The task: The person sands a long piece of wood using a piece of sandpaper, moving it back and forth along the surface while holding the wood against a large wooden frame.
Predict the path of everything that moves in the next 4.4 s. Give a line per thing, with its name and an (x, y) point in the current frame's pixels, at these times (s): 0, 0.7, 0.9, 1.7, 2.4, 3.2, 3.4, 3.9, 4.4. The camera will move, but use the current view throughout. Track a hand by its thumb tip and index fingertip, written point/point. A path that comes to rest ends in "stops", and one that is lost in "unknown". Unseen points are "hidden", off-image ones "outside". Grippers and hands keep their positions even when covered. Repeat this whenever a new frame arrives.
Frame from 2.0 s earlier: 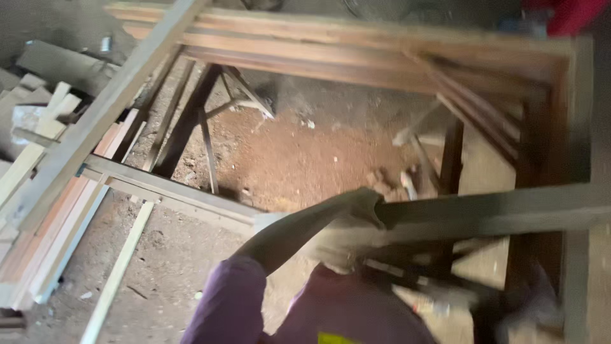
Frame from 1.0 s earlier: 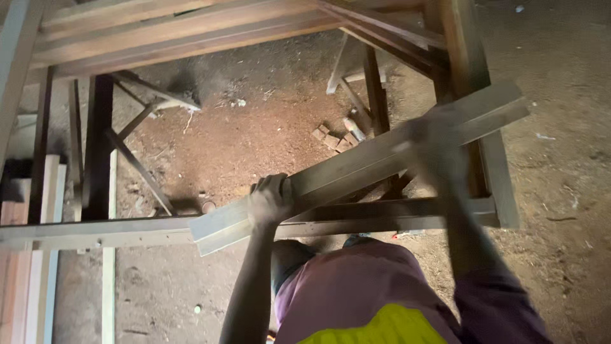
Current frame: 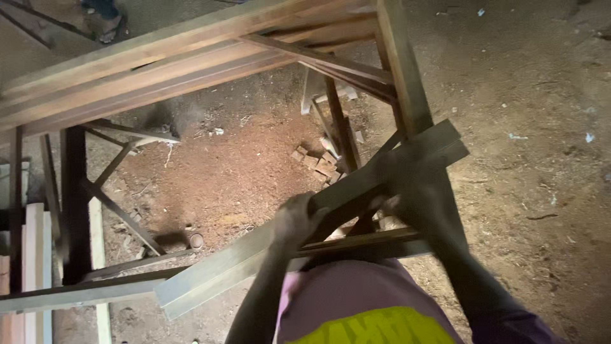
long grooved wooden beam: (313, 218) (314, 219) (312, 218) (308, 222) (313, 210) (317, 201) (314, 200) (295, 208) (281, 219)
piece of sandpaper: (406, 170) (412, 152) (444, 140) (357, 177) (406, 140) (285, 213) (217, 252) (155, 279) (184, 257)
left hand: (326, 207)/(311, 197) (338, 214)/(316, 191) (339, 215)/(314, 192) (338, 217)/(319, 179) (311, 234)/(301, 204) (303, 237)/(275, 208) (246, 253)/(222, 237) (197, 271)/(163, 263) (206, 263)/(171, 255)
right hand: (381, 182)/(391, 155) (385, 172)/(393, 149) (387, 170)/(396, 148) (347, 201)/(347, 184) (378, 145)/(381, 130) (306, 176)/(320, 180) (304, 173)/(318, 173) (269, 193)/(282, 190) (227, 222)/(241, 217)

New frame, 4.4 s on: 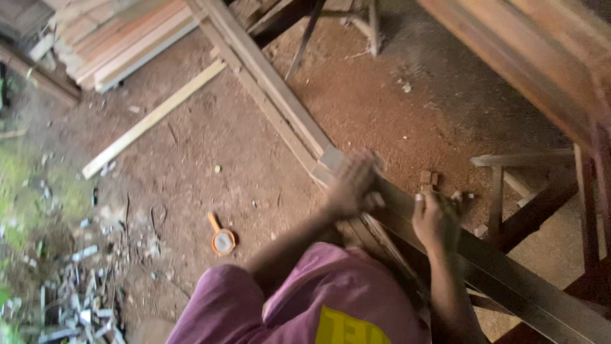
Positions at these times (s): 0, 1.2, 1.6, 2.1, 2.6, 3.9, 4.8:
long grooved wooden beam: (458, 250) (446, 244) (439, 236) (438, 238) (438, 245) (415, 236) (415, 238)
piece of sandpaper: (368, 170) (364, 170) (360, 177) (326, 150) (369, 181) (343, 169) (342, 170)
left hand: (373, 194)/(363, 157) (358, 200)/(354, 160) (361, 204)/(346, 165) (356, 196)/(336, 157) (373, 213)/(361, 173) (350, 197)/(351, 165) (343, 183)/(347, 153)
right hand: (420, 194)/(424, 201) (397, 191)/(404, 195) (393, 191)/(401, 194) (389, 192)/(396, 194) (390, 193)/(397, 196) (385, 197)/(392, 197) (382, 198)/(390, 198)

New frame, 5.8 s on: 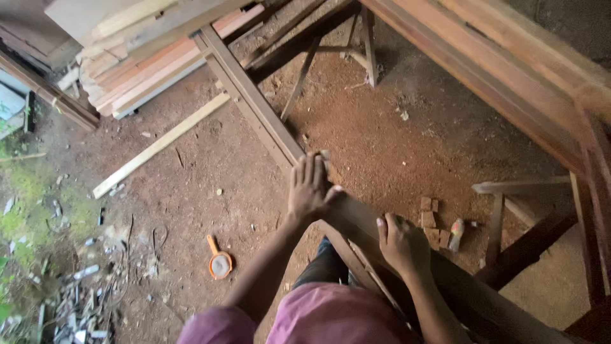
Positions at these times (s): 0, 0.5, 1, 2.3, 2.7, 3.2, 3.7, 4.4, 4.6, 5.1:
long grooved wooden beam: (420, 263) (407, 255) (405, 252) (420, 257) (411, 248) (444, 276) (473, 302) (489, 315) (485, 318) (482, 320)
piece of sandpaper: (319, 163) (347, 189) (354, 198) (398, 221) (367, 210) (365, 198) (403, 236) (479, 275) (395, 239) (428, 277)
left hand: (345, 193)/(327, 166) (354, 225)/(339, 182) (360, 233)/(356, 194) (379, 243)/(382, 208) (355, 214)/(353, 180) (353, 206)/(353, 183) (375, 199)/(366, 197) (374, 205)/(364, 201) (368, 207)/(363, 202) (367, 210)/(360, 206)
right hand: (381, 220)/(388, 222) (380, 220)/(387, 223) (386, 221)/(390, 223) (397, 221)/(412, 196) (385, 222)/(398, 195) (345, 198)/(364, 176) (386, 230)/(407, 210) (423, 233)/(442, 244) (380, 233)/(395, 221) (425, 261)/(447, 247)

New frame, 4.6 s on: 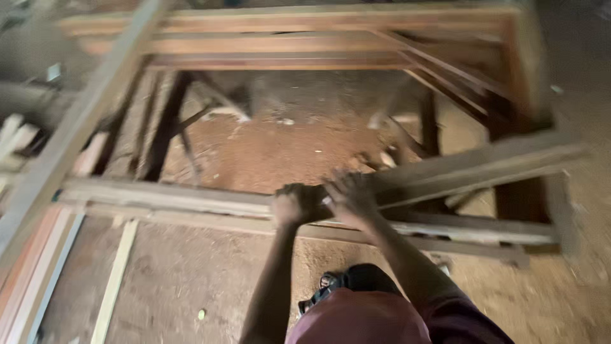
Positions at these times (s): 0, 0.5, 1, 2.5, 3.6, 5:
long grooved wooden beam: (430, 180) (431, 184) (426, 185) (418, 176) (425, 173) (431, 178)
piece of sandpaper: (344, 189) (382, 191) (446, 166) (533, 127) (567, 126) (563, 144)
left hand: (310, 189)/(303, 189) (311, 190)/(305, 194) (355, 182)/(346, 178) (435, 156)/(415, 154) (434, 154)/(426, 146) (444, 157)/(435, 155)
right hand: (332, 195)/(333, 178) (373, 184)/(373, 162) (418, 169)/(410, 154) (488, 135)/(496, 127) (505, 136)/(520, 116) (532, 155)/(549, 138)

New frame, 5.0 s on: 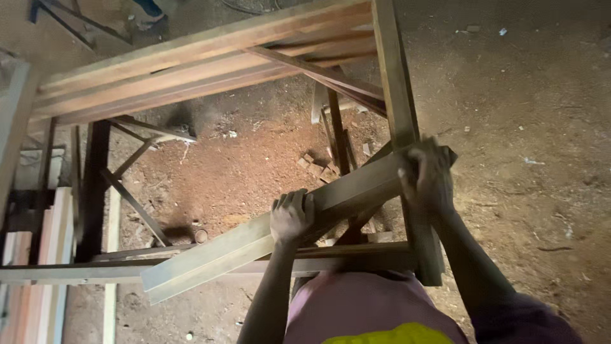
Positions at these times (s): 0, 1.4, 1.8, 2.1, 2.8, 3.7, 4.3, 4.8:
long grooved wooden beam: (300, 220) (291, 225) (292, 224) (293, 223) (298, 208) (304, 211) (299, 212) (282, 222)
piece of sandpaper: (427, 158) (422, 178) (366, 206) (407, 192) (357, 191) (394, 183) (345, 205) (270, 245)
left hand: (309, 195)/(304, 192) (312, 194)/(305, 192) (314, 195)/(307, 193) (312, 194)/(308, 195) (304, 183)/(303, 174) (241, 213)/(242, 216) (207, 235)/(201, 223) (182, 239)/(186, 242)
right hand: (402, 172)/(412, 154) (428, 190)/(421, 177) (378, 213)/(374, 198) (390, 203)/(385, 188) (352, 214)/(339, 204) (379, 205)/(378, 184) (336, 219)/(337, 199) (260, 253)/(257, 241)

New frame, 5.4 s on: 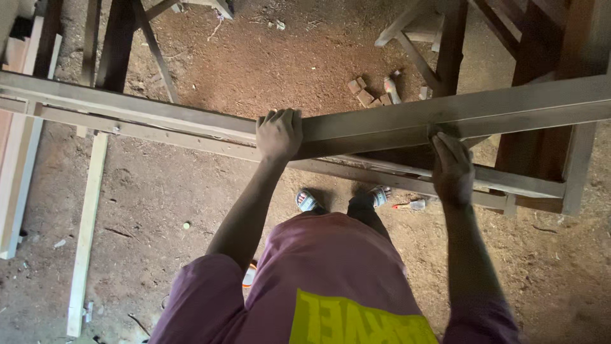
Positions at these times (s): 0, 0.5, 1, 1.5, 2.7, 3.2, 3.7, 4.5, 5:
long grooved wooden beam: (439, 120) (430, 120) (414, 121) (407, 120) (378, 125) (376, 123) (377, 122) (426, 124) (453, 126)
piece of sandpaper: (442, 136) (376, 147) (275, 163) (338, 150) (272, 158) (291, 150) (300, 145) (287, 165) (474, 140)
left hand: (299, 108)/(294, 118) (295, 107)/(290, 117) (302, 111)/(288, 116) (290, 100)/(295, 114) (302, 111)/(300, 112) (303, 110)/(297, 115) (306, 109)/(301, 113) (293, 116)/(287, 116) (316, 130)/(307, 123)
right hand: (427, 143)/(424, 135) (364, 154)/(365, 147) (274, 169)/(270, 151) (325, 153)/(322, 143) (265, 171)/(258, 158) (279, 166)/(268, 156) (289, 161)/(283, 151) (288, 176)/(279, 161) (455, 151)/(466, 132)

